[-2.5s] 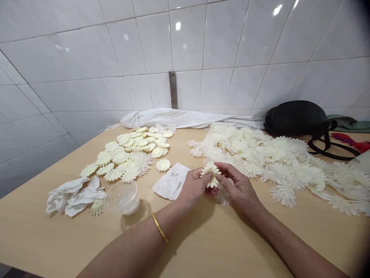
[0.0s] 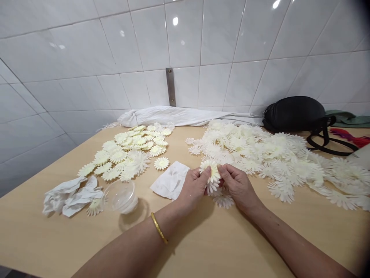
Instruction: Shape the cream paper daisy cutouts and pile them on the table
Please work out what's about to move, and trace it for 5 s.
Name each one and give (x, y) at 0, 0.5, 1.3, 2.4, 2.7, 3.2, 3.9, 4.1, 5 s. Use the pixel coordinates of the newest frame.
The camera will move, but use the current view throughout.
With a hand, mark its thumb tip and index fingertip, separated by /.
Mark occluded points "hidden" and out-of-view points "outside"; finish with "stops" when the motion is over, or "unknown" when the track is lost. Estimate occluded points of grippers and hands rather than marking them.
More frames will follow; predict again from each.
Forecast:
cream paper daisy stack with yellow centre: (211, 173) (201, 164) (214, 172) (212, 204) stops
cream paper daisy cutout layers: hidden hidden hidden (210, 174) (214, 168) (217, 172) (218, 165) (218, 171) (212, 178)
left hand: (211, 164)/(211, 181) (205, 161)/(206, 169) (211, 164)/(213, 171) (215, 168)/(204, 176) (213, 169)/(207, 171) (209, 163)/(214, 171) (211, 169)/(208, 168) (209, 169)/(199, 158) (214, 167)/(208, 178)
right hand: (219, 167)/(222, 180) (219, 169)/(221, 175) (221, 166)/(221, 169) (216, 174)/(215, 171) (223, 164)/(225, 172) (221, 165)/(232, 181) (218, 169)/(220, 177) (222, 165)/(230, 180) (216, 171)/(214, 175)

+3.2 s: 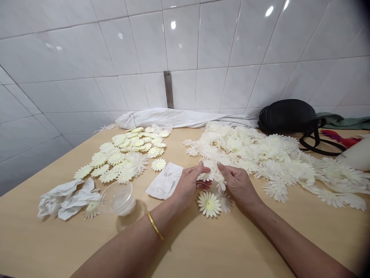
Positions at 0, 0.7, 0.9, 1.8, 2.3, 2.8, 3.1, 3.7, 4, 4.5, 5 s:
cream paper daisy stack with yellow centre: (209, 204) (209, 204) (209, 204) (209, 204) (209, 204) (212, 207) (213, 205) (209, 181) (208, 181) (205, 182) (208, 183)
cream paper daisy cutout layers: (214, 173) (215, 166) (215, 172) (209, 179) (218, 170) hidden hidden hidden hidden hidden hidden
left hand: (206, 164)/(211, 172) (208, 170)/(205, 169) (206, 170)/(197, 159) (210, 168)/(206, 179) (205, 170)/(203, 171) (223, 202)/(209, 194) (216, 193)/(208, 195) (215, 175)/(210, 181) (215, 171)/(210, 181) (205, 164)/(207, 181) (215, 173)/(215, 179)
right hand: (218, 166)/(228, 182) (215, 170)/(217, 178) (219, 166)/(226, 180) (213, 172)/(211, 176) (234, 166)/(228, 160) (221, 168)/(220, 162) (221, 168)/(216, 164) (218, 170)/(211, 170) (217, 171)/(211, 169) (209, 178)/(210, 179) (215, 171)/(215, 179)

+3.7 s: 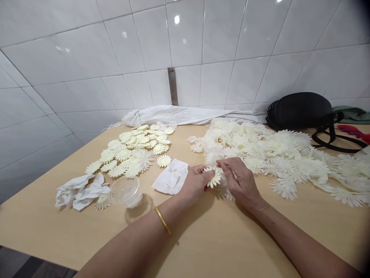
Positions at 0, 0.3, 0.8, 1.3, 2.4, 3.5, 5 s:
left hand: (220, 171)/(214, 177) (219, 167)/(215, 176) (209, 159)/(211, 176) (220, 169)/(219, 175) (220, 171)/(218, 178) (218, 170)/(216, 174) (216, 170)/(212, 176)
right hand: (223, 166)/(216, 166) (222, 167)/(216, 165) (213, 174)/(215, 175) (220, 167)/(220, 174) (225, 164)/(221, 163) (219, 167)/(217, 165) (218, 166)/(212, 164)

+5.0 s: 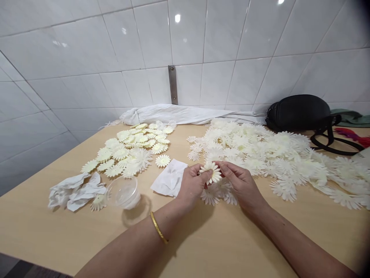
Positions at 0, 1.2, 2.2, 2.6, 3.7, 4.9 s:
left hand: (217, 171)/(212, 177) (213, 165)/(213, 175) (217, 167)/(204, 178) (210, 161)/(208, 176) (217, 171)/(212, 178) (214, 169)/(209, 175)
right hand: (219, 167)/(212, 165) (233, 159)/(234, 167) (217, 173)/(217, 175) (219, 169)/(222, 175) (223, 164)/(219, 162) (234, 157)/(233, 152)

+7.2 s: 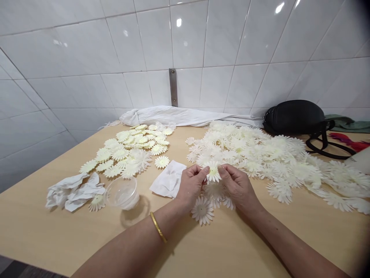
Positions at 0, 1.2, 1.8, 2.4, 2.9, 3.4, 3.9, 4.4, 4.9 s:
cream paper daisy stack with yellow centre: (213, 172) (213, 169) (211, 175) (209, 176) (216, 169) (211, 176) (215, 171) (224, 169) (216, 174)
left hand: (211, 167)/(204, 179) (216, 170)/(214, 175) (215, 170)/(210, 178) (209, 163)/(202, 180) (207, 163)/(208, 173) (212, 167)/(210, 172) (210, 165)/(211, 168) (211, 167)/(208, 171) (219, 175)/(215, 171)
right hand: (217, 169)/(224, 181) (217, 170)/(218, 172) (216, 171)/(217, 176) (215, 173)/(215, 176) (227, 164)/(227, 168) (217, 173)/(217, 166) (219, 168)/(220, 172) (226, 163)/(232, 175) (220, 167)/(234, 182)

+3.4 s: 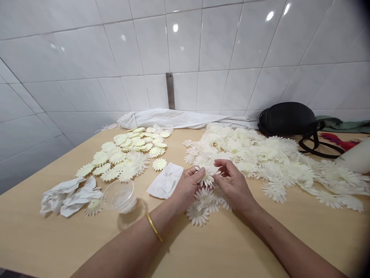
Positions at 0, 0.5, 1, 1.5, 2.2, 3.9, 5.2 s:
cream paper daisy stack with yellow centre: (208, 177) (212, 172) (220, 170) (212, 175) (206, 178) hidden hidden
left hand: (208, 168)/(206, 173) (206, 166)/(207, 169) (208, 168)/(205, 172) (215, 175)/(212, 173) (212, 171)/(207, 175) (204, 177)/(194, 185) unknown
right hand: (213, 174)/(213, 167) (215, 169)/(217, 173) (221, 164)/(228, 175) (216, 168)/(230, 183) (209, 177)/(212, 180) (180, 151)/(181, 154) (171, 164)/(165, 160)

